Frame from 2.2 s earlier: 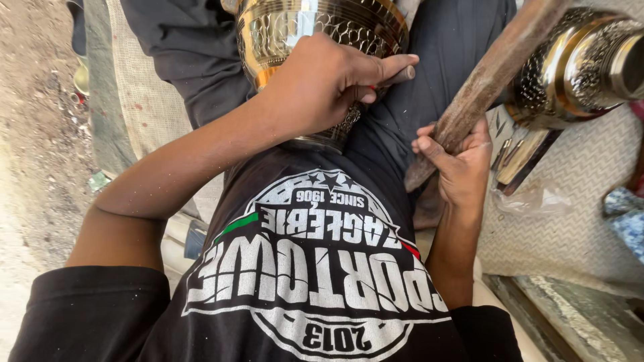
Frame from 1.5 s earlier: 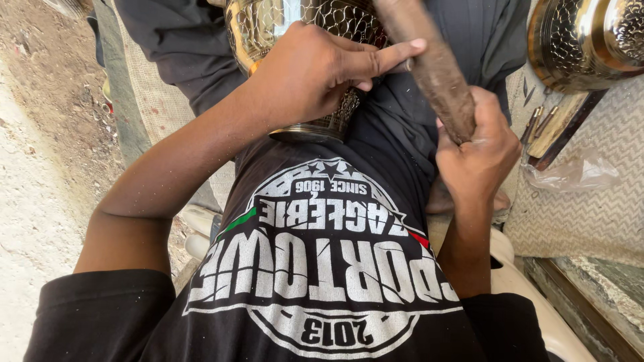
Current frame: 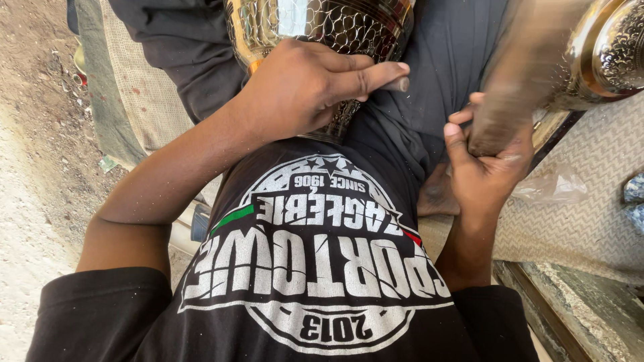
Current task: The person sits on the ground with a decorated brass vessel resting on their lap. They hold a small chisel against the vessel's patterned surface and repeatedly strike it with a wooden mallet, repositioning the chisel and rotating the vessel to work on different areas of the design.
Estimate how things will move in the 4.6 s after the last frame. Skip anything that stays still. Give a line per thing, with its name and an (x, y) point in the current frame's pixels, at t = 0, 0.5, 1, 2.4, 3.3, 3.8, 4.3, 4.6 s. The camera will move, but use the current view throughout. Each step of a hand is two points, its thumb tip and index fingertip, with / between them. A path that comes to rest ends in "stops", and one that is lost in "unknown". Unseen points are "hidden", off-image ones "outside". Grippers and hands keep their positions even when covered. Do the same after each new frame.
wooden mallet stick: (515, 75) (452, 71) (535, 24) (437, 20) outside outside (342, 9) outside
small metal chisel with red band: (395, 84) (406, 60) (418, 33) (352, 18) (309, 24) (259, 11) (235, 15) (220, 17)
engraved brass vessel: (317, 40) (337, 6) outside outside outside outside outside outside
left hand: (351, 90)/(400, 68) (376, 69)/(421, 37) (376, 46)/(421, 16) (291, 34)/outside (252, 39)/(281, 3) (229, 36)/outside (215, 35)/outside (193, 41)/outside
right hand: (455, 127)/(491, 103) (492, 113)/(503, 80) (495, 82)/(531, 63) (493, 56)/(507, 13) (460, 60)/(489, 11) (412, 38)/outside (445, 38)/outside (423, 17)/outside

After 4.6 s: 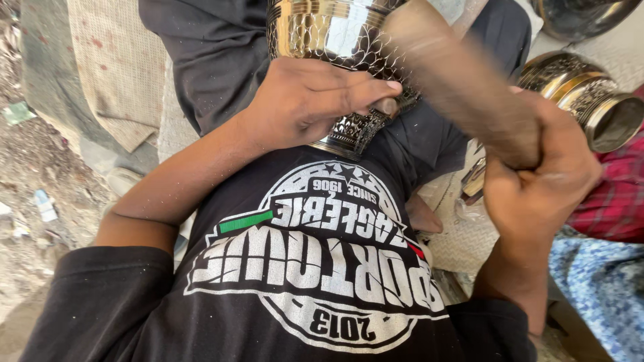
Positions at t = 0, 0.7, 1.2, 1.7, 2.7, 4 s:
wooden mallet stick: (465, 85) (504, 79) (415, 103) (410, 93) (398, 78) (378, 50)
small metal chisel with red band: (383, 105) (360, 92) (343, 96) (325, 100) (293, 87) (266, 81)
engraved brass vessel: (352, 58) (370, 53) (362, 52) (353, 41) (314, 116) (299, 90)
left hand: (342, 103)/(378, 93) (340, 85)/(375, 75) (324, 89)/(357, 84) (313, 88)/(338, 84) (283, 79)/(303, 84) (260, 79)/(272, 75)
right hand: (502, 139)/(516, 108) (504, 121)/(521, 87) (521, 148)/(510, 99) (509, 130)/(508, 84) (516, 131)/(491, 73) (477, 108)/(449, 44)

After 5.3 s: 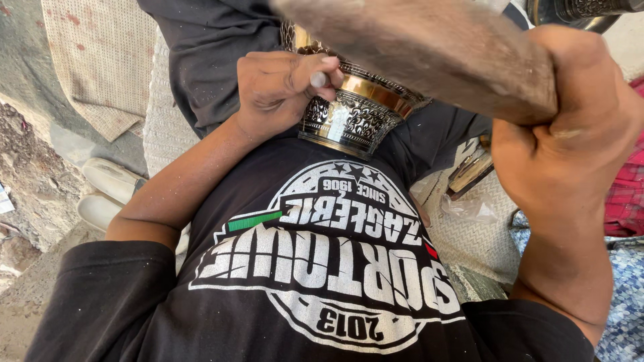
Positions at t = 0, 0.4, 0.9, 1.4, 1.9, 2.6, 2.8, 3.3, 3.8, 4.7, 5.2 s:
wooden mallet stick: (428, 52) (387, 65) (387, 52) (380, 74) (388, 73) (518, 96) (553, 71) (542, 60) (612, 53) outside (553, 44)
small metal chisel with red band: (318, 80) (309, 88) (309, 82) (314, 85) (318, 86) outside (573, 25) (554, 39) (552, 35) (547, 31) (553, 26)
engraved brass vessel: (357, 90) (354, 108) (356, 102) (362, 39) (373, 39) (420, 84) (436, 72) (438, 89) (439, 93) (438, 96) (448, 94)
left hand: (318, 75)/(333, 76) (315, 76)/(321, 80) (313, 76)/(326, 86) (319, 78)/(325, 71) (316, 82)/(322, 69) (523, 36)/outside (526, 37)/(584, 19) (514, 41)/(575, 35) (494, 39)/(588, 9) (493, 42)/(554, 24) (492, 38)/(596, 3)
right hand: (538, 101)/(511, 65) (542, 113)/(501, 77) (520, 107)/(479, 57) (522, 95)/(482, 62) (512, 91)/(490, 56) (447, 126)/(475, 113) (462, 117)/(505, 98) (512, 110)/(542, 88) (543, 104)/(581, 87) (553, 103)/(605, 72) (537, 103)/(566, 83)

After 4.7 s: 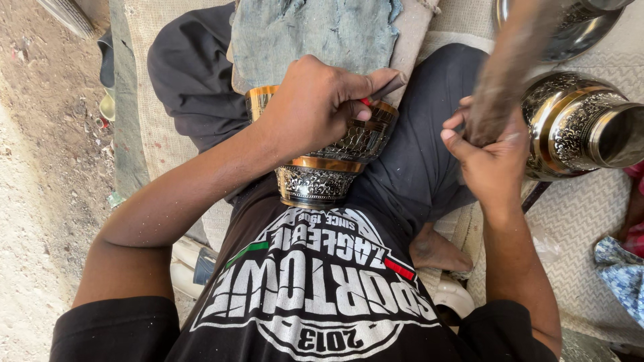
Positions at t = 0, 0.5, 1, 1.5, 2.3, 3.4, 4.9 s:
wooden mallet stick: (508, 70) (438, 85) (484, 65) (484, 68) (482, 66) (483, 64) (458, 64)
small metal chisel with red band: (384, 90) (378, 89) (373, 90) (368, 94) (360, 92) (344, 95) (334, 97)
left hand: (354, 106)/(382, 87) (347, 105)/(390, 72) (341, 105)/(376, 76) (336, 106)/(367, 91) (333, 103)/(365, 82) (332, 115)/(347, 90) (321, 116)/(338, 84)
right hand: (445, 129)/(473, 98) (450, 130)/(460, 110) (436, 129)/(456, 99) (439, 135)/(464, 101) (432, 133)/(454, 98) (431, 126)/(455, 92) (420, 123)/(439, 89)

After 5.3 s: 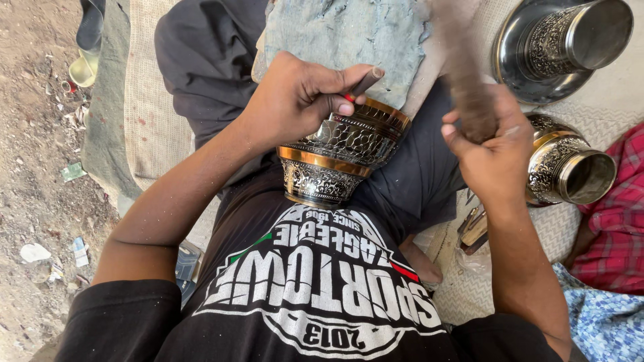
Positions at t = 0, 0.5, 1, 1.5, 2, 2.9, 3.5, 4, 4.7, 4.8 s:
wooden mallet stick: (463, 68) (492, 66) (415, 79) (412, 67) (468, 55) (467, 50) (431, 56) (453, 47) (439, 45) (390, 70)
small metal chisel with red band: (363, 84) (359, 86) (356, 87) (352, 89) (351, 91) (348, 91) (348, 90) (346, 90) (336, 91) (334, 93)
left hand: (344, 101)/(374, 71) (349, 105)/(369, 75) (346, 106)/(366, 71) (344, 105)/(361, 72) (342, 109)/(359, 76) (340, 107)/(357, 75) (342, 109)/(357, 74) (341, 108)/(353, 73) (336, 111)/(342, 83) (337, 111)/(342, 79)
right hand: (443, 125)/(462, 102) (440, 124)/(467, 86) (456, 117)/(451, 91) (447, 110)/(453, 81) (438, 121)/(455, 89) (427, 114)/(443, 79) (438, 105)/(445, 80) (421, 111)/(439, 74) (423, 104)/(430, 71) (434, 104)/(432, 72)

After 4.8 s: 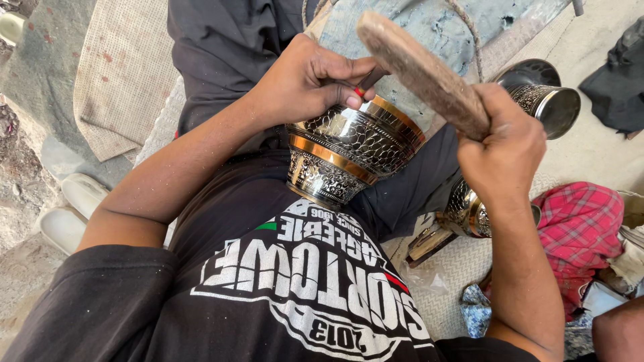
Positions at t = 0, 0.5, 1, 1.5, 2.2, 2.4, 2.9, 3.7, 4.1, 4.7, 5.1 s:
wooden mallet stick: (427, 75) (492, 60) (492, 57) (407, 60) (402, 51) (401, 48) (435, 37) (411, 38) (457, 27) (437, 20) (389, 24)
small metal chisel with red band: (369, 80) (369, 77) (367, 76) (361, 77) (355, 70) (355, 70) (354, 69) (350, 64) (346, 64) (342, 60) (341, 57)
left hand: (364, 101)/(385, 68) (362, 97)/(382, 64) (362, 97)/(383, 60) (357, 96)/(375, 65) (351, 91)/(367, 56) (352, 88)/(368, 61) (348, 89)/(363, 58) (345, 86)/(360, 54) (342, 84)/(357, 46) stops
right hand: (458, 123)/(471, 92) (450, 112)/(473, 78) (452, 107)/(478, 73) (468, 98)/(452, 63) (449, 93)/(457, 57) (463, 80)/(450, 56) (447, 81)/(454, 51) (454, 78)/(444, 47) (430, 74)/(444, 27) (436, 70)/(439, 26) (445, 59)/(438, 19)

